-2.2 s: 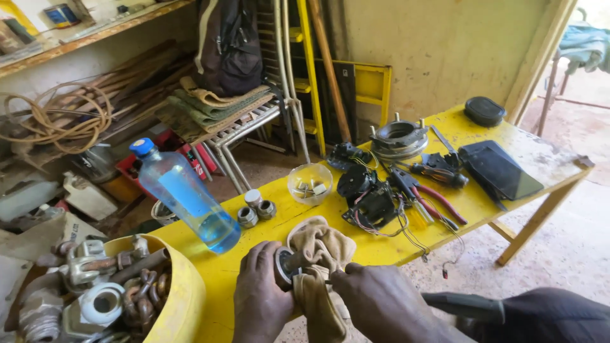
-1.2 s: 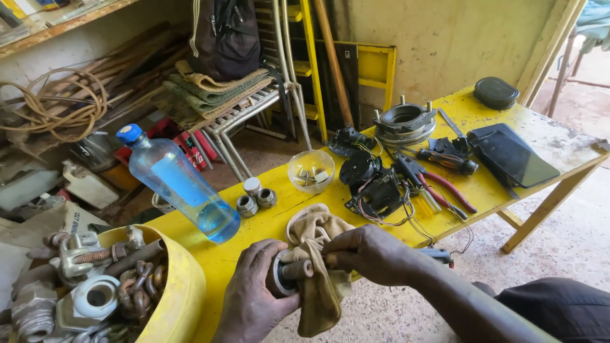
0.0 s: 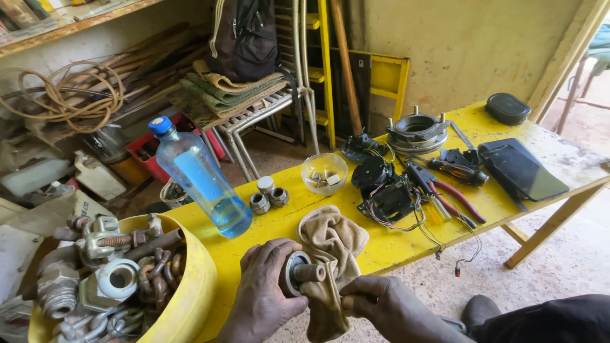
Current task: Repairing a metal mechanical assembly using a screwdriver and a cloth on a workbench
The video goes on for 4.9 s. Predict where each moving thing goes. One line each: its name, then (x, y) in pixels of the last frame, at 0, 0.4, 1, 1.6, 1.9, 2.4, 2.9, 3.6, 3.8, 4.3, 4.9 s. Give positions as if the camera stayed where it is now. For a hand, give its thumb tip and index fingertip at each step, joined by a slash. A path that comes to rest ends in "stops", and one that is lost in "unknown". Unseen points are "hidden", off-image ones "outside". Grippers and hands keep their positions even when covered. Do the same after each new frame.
cylindrical metal bearing with shaft: (296, 273) (296, 273) (296, 267) (292, 268) (292, 272) (288, 273) (291, 268) (290, 266) (290, 261) (292, 256) (283, 262)
beige cloth rag: (332, 261) (331, 258) (328, 257) (331, 254) (331, 254) (322, 263) (325, 258) (326, 252) (327, 250) (328, 249) (331, 258)
long black-handled screwdriver: (448, 324) (432, 321) (378, 306) (332, 293) (332, 280) (396, 230) (423, 266) hidden hidden hidden hidden
left hand: (307, 297)/(301, 250) (305, 299)/(302, 248) (301, 287)/(298, 245) (310, 284)/(294, 242) (310, 287)/(296, 245) (308, 296)/(297, 249) (310, 289)/(293, 243) (296, 281)/(290, 238) (297, 281)/(290, 237) (294, 271)/(289, 236) (299, 273)/(274, 239)
right hand: (344, 301)/(341, 304) (336, 300)/(331, 299) (315, 305)/(312, 308) (333, 301)/(330, 293) (332, 287)/(326, 285) (326, 259)/(321, 254) (345, 263)/(338, 267) (313, 297)/(313, 297) (315, 292)/(317, 291) (304, 285)/(307, 300) (341, 307)/(340, 302)

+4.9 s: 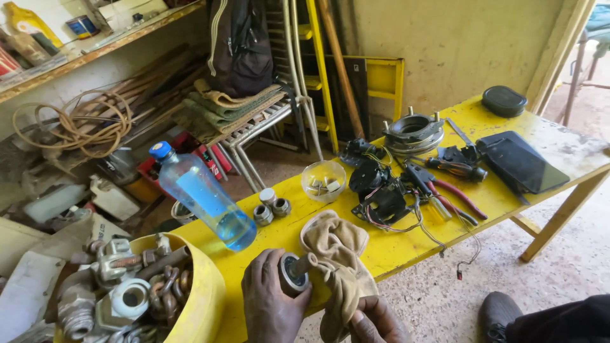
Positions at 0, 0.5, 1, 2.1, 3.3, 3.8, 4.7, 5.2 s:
cylindrical metal bearing with shaft: (293, 272) (267, 265) (277, 279) (287, 278) (279, 278) (285, 275) (289, 277) (285, 282)
beige cloth rag: (340, 265) (340, 264) (342, 265) (334, 262) (343, 226) (341, 232) stops
long black-handled screwdriver: hidden hidden (453, 341) hidden (501, 262) (486, 269) (545, 309) (548, 296)
left hand: (309, 281)/(281, 250) (291, 261)/(265, 251) (247, 255)/(258, 255) (261, 254)/(295, 260) (247, 259)/(258, 261) (269, 248)/(274, 257) (269, 265)/(283, 246) (290, 301)/(277, 261)
right hand: (354, 314)/(352, 308) (362, 309)/(350, 294) (360, 303)/(354, 294) (330, 309)/(331, 303) (416, 245)/(387, 235) (390, 256)/(377, 259) (390, 273)/(376, 273) (411, 277)/(402, 282)

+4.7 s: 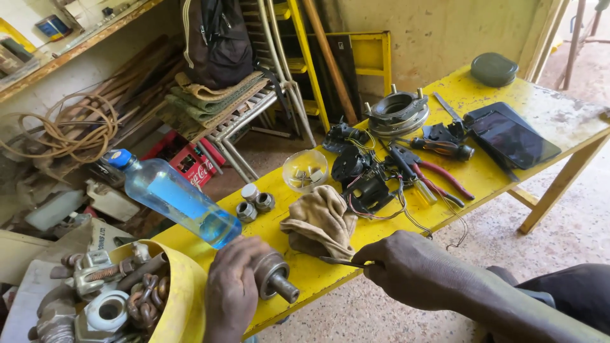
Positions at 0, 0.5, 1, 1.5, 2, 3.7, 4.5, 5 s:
cylindrical metal bearing with shaft: (270, 274) (269, 278) (280, 300) (292, 306) (285, 311) (276, 283) (256, 279) (270, 280)
long black-handled screwdriver: (522, 293) (525, 281) (430, 251) (409, 246) (383, 249) hidden (385, 287) (391, 286)
left hand: (248, 264)/(261, 243) (275, 296)/(259, 258) (299, 309)/(269, 272) (305, 316)/(287, 272) (303, 320)/(283, 276) (300, 280)/(254, 265) (283, 276)/(238, 264) (295, 280)/(251, 261)
right hand: (367, 265)/(354, 265) (386, 269)/(378, 274) (346, 283)/(342, 286) (341, 285)/(340, 286) (328, 295)/(327, 294) unknown

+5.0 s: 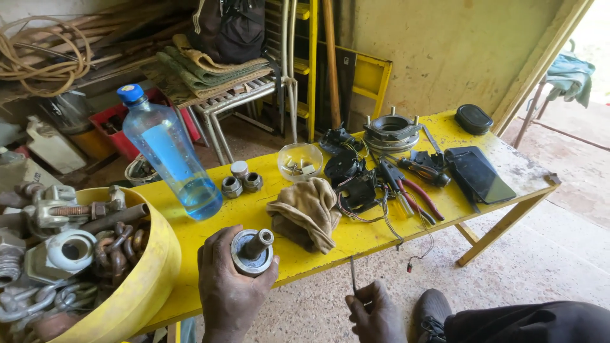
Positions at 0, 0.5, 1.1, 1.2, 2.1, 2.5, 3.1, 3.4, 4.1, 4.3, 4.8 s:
cylindrical metal bearing with shaft: (252, 252) (251, 251) (260, 254) (262, 259) (284, 281) (291, 285) (286, 286) (284, 286) (278, 274) (278, 273) (275, 267)
long black-handled screwdriver: (354, 284) (355, 281) (352, 292) (344, 291) (386, 202) (369, 198) (378, 240) (396, 272) (296, 304) (291, 300) (288, 310)
left hand: (274, 257)/(238, 228) (275, 259)/(239, 228) (278, 262)/(247, 231) (281, 266)/(253, 234) (283, 304)/(290, 255) (289, 306)/(300, 259) (283, 308)/(292, 256) (285, 305)/(289, 257) (279, 297)/(280, 246) (278, 294)/(276, 243) (277, 284)/(272, 239)
right hand: (348, 297)/(356, 303) (357, 291)/(355, 295) (357, 308)/(358, 313) (356, 299)/(353, 300) (326, 258)/(320, 251) (320, 264)/(319, 260) (325, 276)/(320, 270) (329, 290)/(323, 285) (304, 319)/(304, 314) (294, 313)/(295, 311) (295, 322)/(294, 320)

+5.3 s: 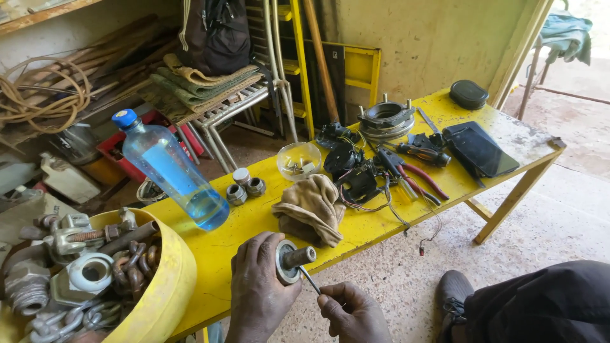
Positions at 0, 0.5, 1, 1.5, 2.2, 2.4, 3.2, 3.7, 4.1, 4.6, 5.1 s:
long black-handled screwdriver: (315, 288) (317, 273) (339, 269) (386, 244) (371, 266) (386, 263) (376, 266) (338, 275) (319, 290) (314, 296) (313, 291)
left hand: (300, 279)/(282, 236) (297, 278)/(284, 235) (300, 280)/(289, 239) (293, 285)/(289, 240) (300, 288)/(293, 240) (302, 288)/(295, 240) (299, 288)/(294, 242) (297, 288)/(290, 240) (295, 290)/(290, 241) stops
right hand: (321, 296)/(321, 294) (319, 282)/(319, 279) (321, 270)/(318, 266) (324, 256)/(319, 248) (375, 276)/(378, 274) (387, 275)/(390, 271) (383, 277)/(380, 276) (347, 283)/(337, 273) (329, 298)/(321, 290) (326, 304)/(318, 294) (321, 299)/(314, 291)

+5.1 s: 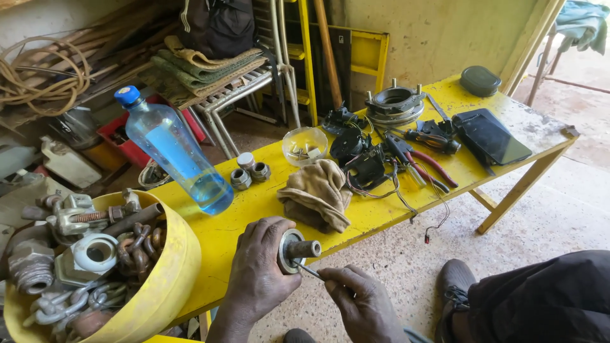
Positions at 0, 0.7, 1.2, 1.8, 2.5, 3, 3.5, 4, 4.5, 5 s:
cylindrical metal bearing with shaft: (291, 251) (291, 251) (295, 247) (292, 231) (299, 238) (293, 228) (293, 232) (290, 233) (283, 227) (283, 225)
long black-handled screwdriver: (316, 275) (306, 274) (369, 199) (407, 216) (396, 173) (390, 163) (392, 136) (368, 164) (371, 196) (351, 171)
left hand: (296, 274)/(292, 225) (300, 273)/(290, 224) (305, 265)/(288, 221) (304, 247)/(287, 208) (301, 243)/(291, 210) (288, 208)/(286, 206) (285, 215)/(286, 214) (281, 231)/(277, 226) (273, 219)/(275, 215) (275, 216)/(278, 211)
right hand: (325, 284)/(318, 276) (314, 283)/(307, 272) (379, 206)/(369, 204) (392, 184)/(374, 156) (398, 170)/(385, 127) (382, 167)/(379, 124) (362, 164)/(346, 175) (330, 199)/(325, 202) (340, 220)/(335, 223) (316, 214)/(312, 219)

